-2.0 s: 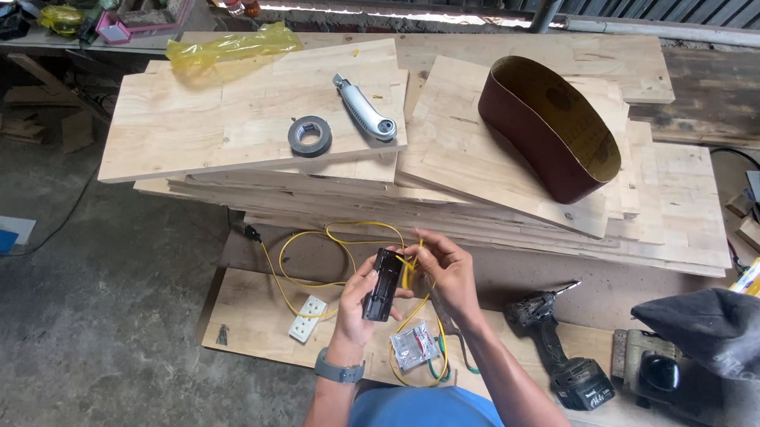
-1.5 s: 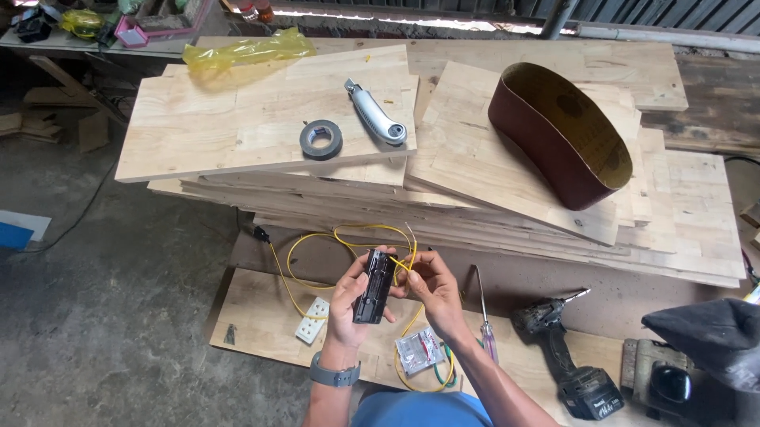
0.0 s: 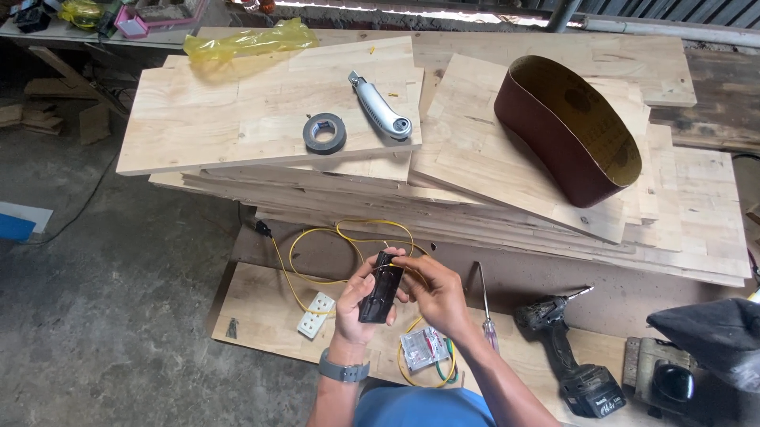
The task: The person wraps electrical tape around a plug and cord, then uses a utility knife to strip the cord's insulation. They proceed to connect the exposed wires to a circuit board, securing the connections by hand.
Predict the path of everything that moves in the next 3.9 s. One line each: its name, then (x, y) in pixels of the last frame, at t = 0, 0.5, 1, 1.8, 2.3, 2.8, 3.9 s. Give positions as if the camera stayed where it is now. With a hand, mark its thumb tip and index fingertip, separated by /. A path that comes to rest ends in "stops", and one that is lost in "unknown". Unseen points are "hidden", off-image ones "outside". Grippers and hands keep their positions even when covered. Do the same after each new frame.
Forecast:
black socket base with brass contacts: (380, 289) (381, 293) (383, 290) (386, 294) (389, 295) (397, 293) (402, 295)
left hand: (372, 278)/(394, 251) (371, 282)/(390, 255) (371, 281)/(388, 252) (384, 285)/(391, 255) (399, 299)/(403, 261) (409, 305)/(400, 267) (394, 286)/(401, 282)
right hand: (404, 275)/(395, 261) (416, 264)/(415, 277) (412, 273)/(413, 279) (400, 271)/(402, 273) (410, 273)/(414, 277) (418, 277)/(415, 277) (409, 279)/(410, 289)

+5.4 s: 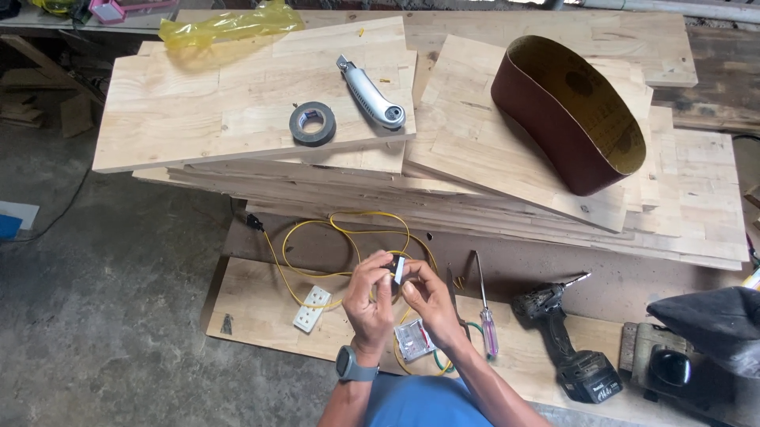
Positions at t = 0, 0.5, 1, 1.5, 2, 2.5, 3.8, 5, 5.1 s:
black socket base with brass contacts: (397, 278) (392, 268) (392, 261) (386, 259) (381, 263) (382, 260) (377, 266) (380, 261) (381, 259)
left hand: (384, 276)/(391, 275) (390, 277)/(397, 276) (395, 275)/(402, 273) (378, 265)/(383, 267) (366, 259)/(371, 268) (377, 270)/(379, 254) (369, 280)/(375, 279) stops
right hand: (403, 288)/(399, 276) (410, 268)/(409, 272) (412, 267)/(415, 271) (397, 261)/(401, 268) (386, 258)/(389, 269) (392, 265)/(397, 269) (400, 272)/(388, 256) (402, 284)/(393, 263) (401, 282)/(393, 260)

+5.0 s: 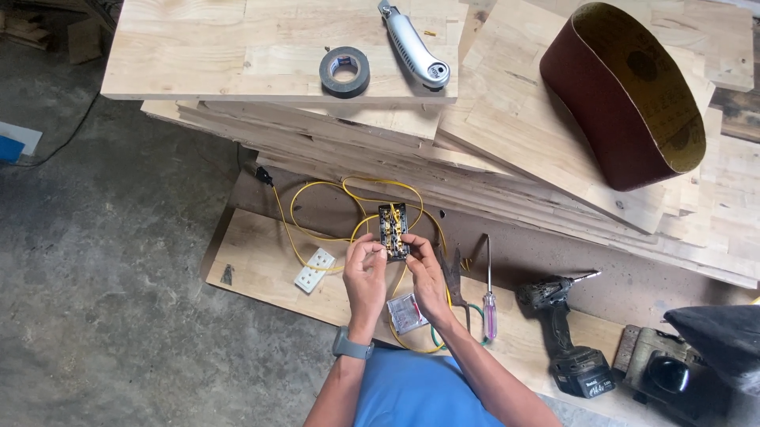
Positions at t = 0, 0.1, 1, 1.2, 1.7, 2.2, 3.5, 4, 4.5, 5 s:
black socket base with brass contacts: (393, 231) (394, 230) (389, 239) (381, 242) (357, 257) (364, 263) (372, 279) (372, 283) (378, 300) (382, 282)
yellow power cord with black plug: (363, 217) (363, 217) (362, 222) (360, 220) (356, 221) (357, 221) (345, 230) (351, 222) (359, 223) (356, 234)
left hand: (382, 251)/(384, 250) (382, 253)/(386, 251) (386, 256)/(386, 254) (384, 262)/(383, 260) (367, 267)/(367, 261) (383, 275)/(367, 259) (394, 288)/(373, 238) (383, 292)/(362, 241) (381, 299)/(367, 274) (374, 284)/(375, 287)
right hand: (412, 258)/(406, 236) (411, 256)/(406, 233) (388, 270)/(399, 244) (388, 270)/(394, 247) (382, 265)/(378, 240) (375, 260)/(379, 262) (388, 270)/(386, 278) (388, 278)/(385, 285) (390, 277)/(385, 283) (392, 272)/(387, 281)

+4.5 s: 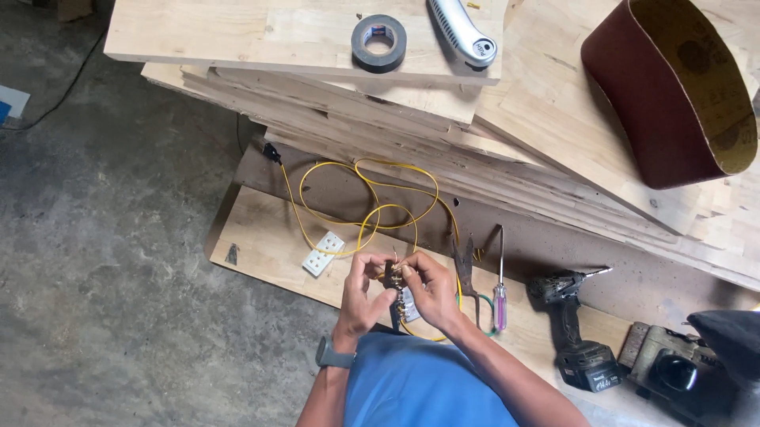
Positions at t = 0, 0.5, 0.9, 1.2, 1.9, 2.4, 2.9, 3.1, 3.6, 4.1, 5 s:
black socket base with brass contacts: (394, 291) (401, 273) (405, 275) (417, 270) (365, 243) (367, 243) (384, 247) (377, 245) (375, 251) stops
yellow power cord with black plug: (378, 210) (374, 222) (376, 228) (379, 227) (372, 204) stops
left hand: (399, 290)/(385, 264) (390, 274)/(390, 277) (397, 279)/(395, 281) (373, 256)/(407, 243) (367, 256)/(356, 224) (365, 254)/(359, 224) (383, 254)/(380, 230) (376, 252)/(371, 227) (375, 258)/(371, 234) (373, 259)/(362, 235) (383, 261)/(360, 224)
right hand: (407, 267)/(401, 273) (413, 263)/(407, 273) (420, 279)/(417, 281) (429, 298)/(419, 289) (390, 278)/(390, 260) (402, 271)/(402, 274) (413, 270)/(411, 272) (406, 267)/(404, 263) (403, 270)/(404, 274) stops

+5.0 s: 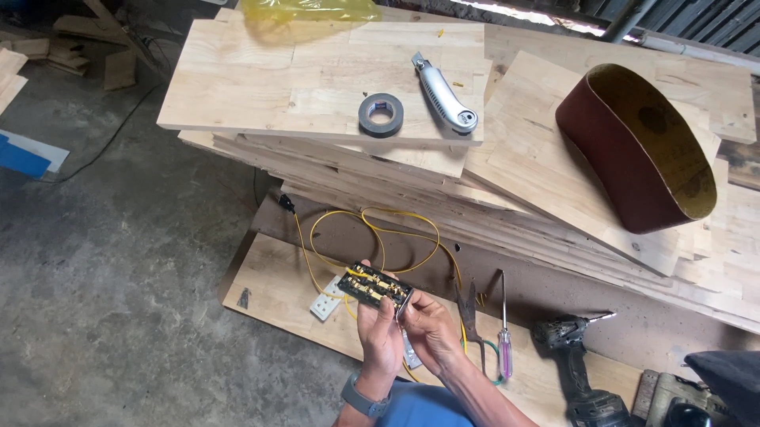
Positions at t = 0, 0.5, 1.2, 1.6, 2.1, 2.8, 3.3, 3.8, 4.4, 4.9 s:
black socket base with brass contacts: (375, 288) (374, 289) (373, 310) (368, 297) (373, 294) (373, 298) (376, 286) (382, 281) (381, 271) (379, 270)
left hand: (387, 298)/(366, 265) (407, 310)/(382, 263) (423, 316)/(409, 287) (412, 301)/(390, 277) (391, 310)/(401, 282) (399, 293)/(396, 285) (403, 287)/(414, 293) (418, 286)/(412, 289) (415, 273)/(412, 282) (413, 274)/(410, 284)
right hand: (405, 311)/(406, 307) (404, 314)/(394, 299) (403, 306)/(401, 296) (402, 316)/(395, 295) (407, 315)/(409, 310) (399, 317)/(399, 310) (423, 289)/(413, 278) (426, 306)/(430, 308) (430, 299)/(421, 279) (424, 303)/(423, 294)

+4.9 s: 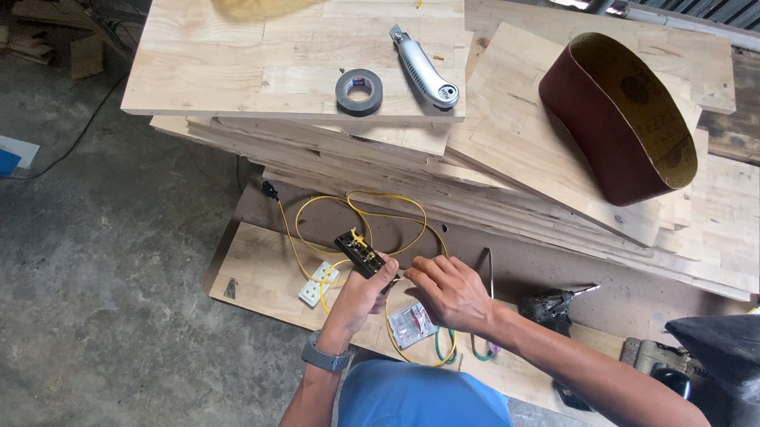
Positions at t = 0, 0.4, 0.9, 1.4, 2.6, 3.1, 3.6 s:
left hand: (398, 257)/(395, 268) (413, 275)/(398, 266) (394, 247)/(388, 270) (367, 248)/(393, 260) (348, 252)/(379, 262) (351, 251)/(377, 261) (356, 256)/(387, 265)
right hand: (409, 286)/(408, 276) (411, 286)/(418, 298) (406, 279)/(407, 277) (401, 268)/(406, 276) (410, 300)/(410, 303) (413, 267)/(416, 270) (420, 318)/(425, 319)

